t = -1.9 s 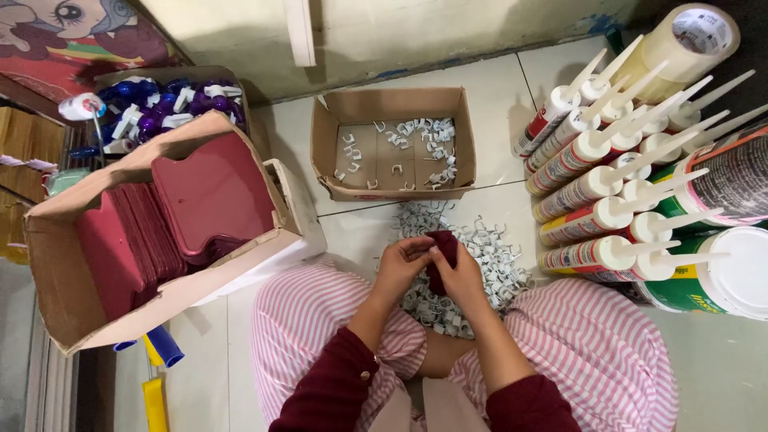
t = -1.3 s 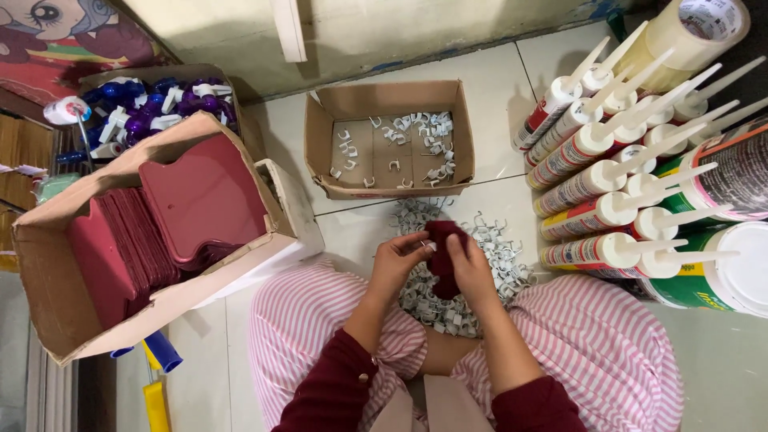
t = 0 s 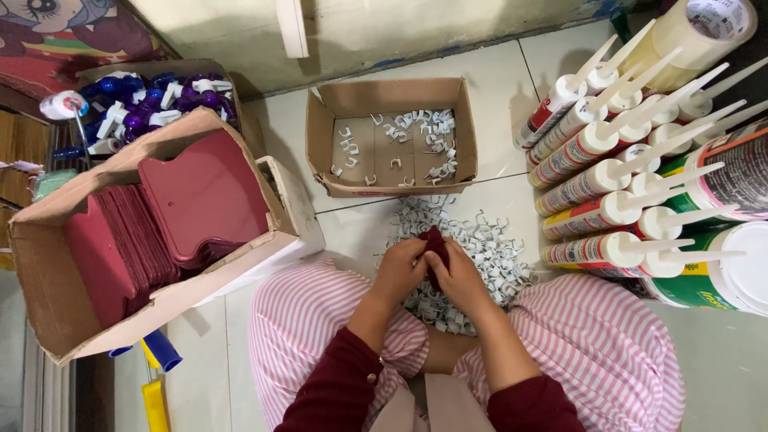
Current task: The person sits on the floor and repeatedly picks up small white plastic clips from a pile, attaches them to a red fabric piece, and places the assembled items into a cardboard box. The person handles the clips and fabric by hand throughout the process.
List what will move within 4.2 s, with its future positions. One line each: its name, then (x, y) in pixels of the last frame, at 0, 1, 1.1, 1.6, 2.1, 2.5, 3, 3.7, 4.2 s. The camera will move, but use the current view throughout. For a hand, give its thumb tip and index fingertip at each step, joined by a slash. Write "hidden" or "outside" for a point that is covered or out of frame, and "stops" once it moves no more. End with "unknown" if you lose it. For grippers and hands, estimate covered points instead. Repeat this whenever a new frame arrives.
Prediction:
dark red cloth: (434, 250) (434, 269) (438, 268) (456, 259) (481, 247) (464, 252) (454, 252) (455, 247) (445, 259)
small white plastic clip: hidden (426, 243) (430, 247) (447, 246) (410, 155) hidden hidden hidden hidden
left hand: (428, 249)/(433, 255) (420, 242)/(426, 258) (425, 244)/(428, 258) (439, 248)/(438, 268) (420, 166)/(392, 149) (400, 228)/(405, 209) (431, 238)/(430, 230) (432, 238)/(437, 235) (432, 233)/(435, 239)
right hand: (426, 248)/(430, 241) (432, 248)/(431, 241) (440, 248)/(434, 238) (476, 219)/(471, 230) (510, 216)/(491, 217) (480, 220)/(465, 225) (458, 224)/(456, 217) (489, 219)/(462, 229) (442, 230)/(442, 253)

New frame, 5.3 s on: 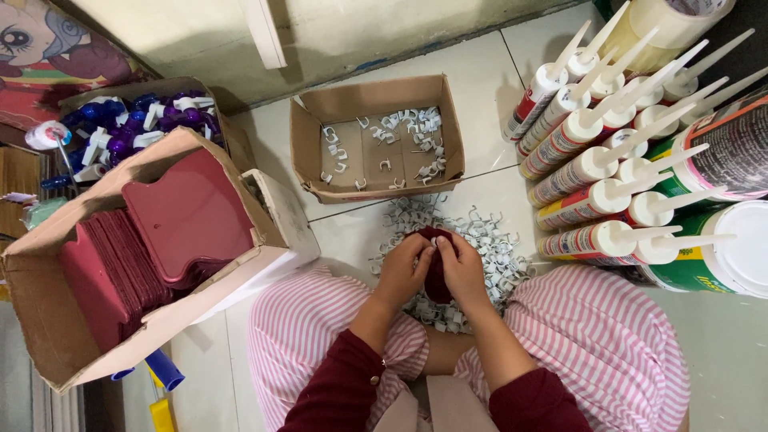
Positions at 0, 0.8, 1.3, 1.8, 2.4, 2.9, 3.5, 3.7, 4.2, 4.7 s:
dark red cloth: (436, 266) (431, 284) (445, 269) (440, 280) (437, 277) (427, 280) (431, 272) (432, 276) (466, 233) (432, 254)
small white plastic clip: (433, 241) (427, 250) (382, 188) hidden hidden hidden hidden hidden hidden hidden
small white plastic clip: hidden hidden hidden hidden (408, 225) (410, 233) (414, 245) (424, 245) (406, 229) (422, 243)
left hand: (430, 246)/(432, 255) (420, 241)/(421, 258) (365, 185)/(382, 204) (380, 221)/(381, 206) (411, 224)/(412, 219) (419, 257)/(420, 242) (417, 244)/(402, 234) (426, 251)/(412, 237) (403, 233)/(388, 227) (423, 246)/(409, 230)
right hand: (440, 238)/(433, 231) (434, 242)/(434, 271) (456, 224)/(441, 261) (433, 236)/(430, 244) (427, 244)/(432, 248) (425, 245)/(421, 249) (428, 245)/(427, 243) (431, 244)/(425, 233) (513, 227)/(507, 218) (426, 249)/(428, 222)

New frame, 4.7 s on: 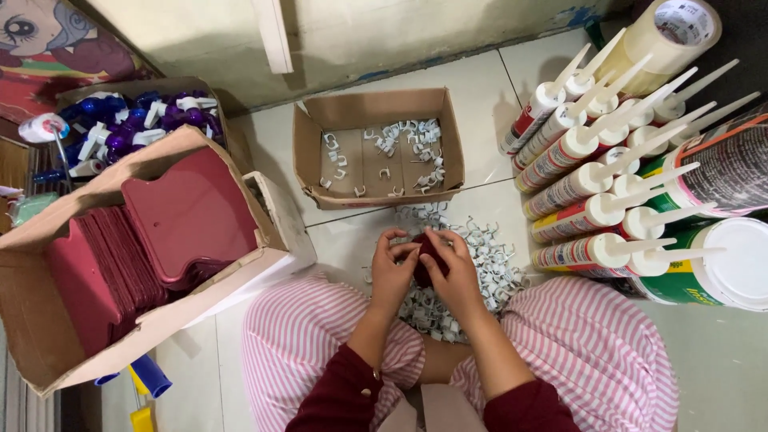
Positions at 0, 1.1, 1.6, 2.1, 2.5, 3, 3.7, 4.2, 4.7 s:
dark red cloth: (428, 259) (441, 262) (437, 272) (447, 268) (468, 251) (466, 244) (447, 250) (426, 278) (432, 290)
small white plastic clip: (418, 248) (432, 250) (430, 251) (440, 253) (397, 174) hidden hidden hidden hidden
small white plastic clip: hidden hidden hidden hidden hidden hidden (419, 236) (419, 246) (415, 261)
left hand: (419, 251)/(406, 235) (430, 256)/(418, 230) (430, 257)/(420, 230) (442, 260)/(429, 234) (395, 182)/(376, 162) (400, 233)/(397, 205) (419, 240)/(418, 234) (421, 247)/(406, 234) (416, 262)/(421, 271)
right hand: (422, 254)/(424, 228) (453, 237)/(448, 230) (437, 239)/(435, 246) (456, 234)/(456, 260) (484, 215)/(476, 241) (489, 214)/(476, 232) (456, 220)/(451, 231) (420, 250)/(425, 239) (422, 268)/(424, 263)

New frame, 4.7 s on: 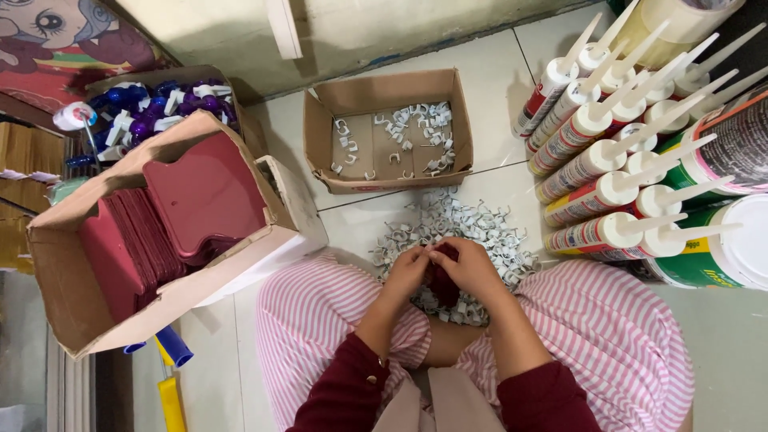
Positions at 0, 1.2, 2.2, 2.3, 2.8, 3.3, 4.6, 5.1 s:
dark red cloth: (444, 276) (432, 269) (448, 229) (447, 229) (464, 231) (477, 223) (431, 248) (431, 248)
small white plastic clip: (428, 248) (427, 241) (426, 229) (427, 230) (434, 227) (415, 148) hidden hidden
left hand: (429, 249)/(435, 259) (420, 236)/(426, 257) (420, 231)/(427, 251) (421, 231)/(427, 251) (428, 229)/(434, 251) (416, 182)/(418, 174) (414, 242)/(420, 260) (406, 228)/(411, 249)
right hand: (434, 254)/(436, 249) (437, 229)/(435, 238) (434, 233)/(458, 212) (430, 238)/(450, 211) (452, 224)/(465, 212) (488, 207)/(488, 208) (429, 256)/(426, 231) (434, 246)/(435, 228)

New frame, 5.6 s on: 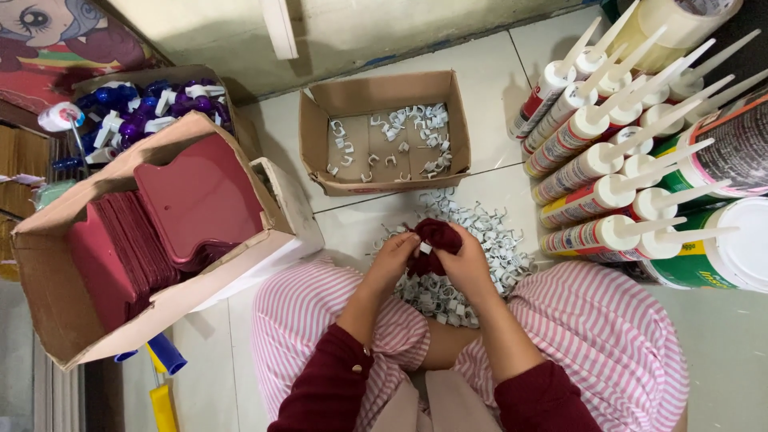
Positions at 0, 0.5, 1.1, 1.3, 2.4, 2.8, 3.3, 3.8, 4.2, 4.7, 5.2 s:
dark red cloth: (434, 244) (431, 243) (439, 240) (456, 234) (459, 231) (450, 232) (458, 243) (451, 261) (465, 274) (442, 276) (444, 284)
small white plastic clip: (425, 247) (409, 237) (422, 238) (411, 232) hidden hidden hidden hidden hidden hidden hidden
small white plastic clip: hidden hidden hidden hidden hidden hidden (415, 240) (425, 256) (434, 271) stops
left hand: (417, 237)/(417, 255) (410, 237)/(408, 256) (422, 240)/(422, 258) (400, 236)/(403, 254) (421, 201)/(405, 180) (418, 255)/(420, 234) (417, 251)/(419, 237) (437, 279)/(442, 252) (431, 278)/(429, 257) (431, 278)/(430, 267) (434, 277)/(437, 266)
right hand: (430, 248)/(434, 226) (416, 243)/(425, 222) (432, 239)/(437, 228) (457, 221)/(458, 217) (470, 218)/(470, 213) (454, 221)/(453, 217) (471, 240)/(466, 238) (443, 268)/(446, 255) (468, 262)/(476, 264) (432, 277)/(444, 268) (445, 263)/(444, 266)

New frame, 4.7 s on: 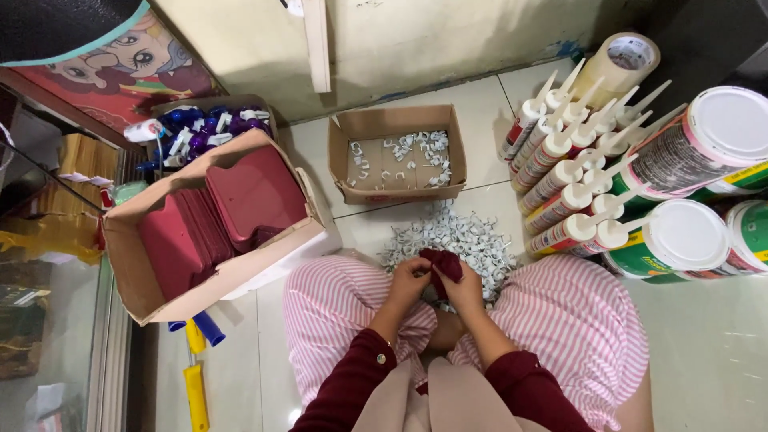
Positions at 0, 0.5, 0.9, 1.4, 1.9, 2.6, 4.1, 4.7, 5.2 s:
dark red cloth: (443, 268) (444, 275) (444, 273) (438, 266) (460, 266) (459, 269) (446, 263) (440, 261) (449, 252)
left hand: (433, 273)/(432, 264) (435, 270)/(438, 261) (436, 269)/(436, 265) (429, 266)/(429, 267) (430, 261)/(431, 264) (427, 225)/(422, 198) (433, 266)/(436, 264) (433, 261)/(437, 263) (426, 257)/(431, 263)
right hand: (434, 267)/(444, 262) (445, 255)/(445, 262) (447, 254)/(442, 270) (430, 268)/(441, 256) (460, 253)/(464, 257) (475, 254)/(465, 265) (439, 264)/(448, 266) (434, 265)/(442, 257) (441, 249)/(449, 249)

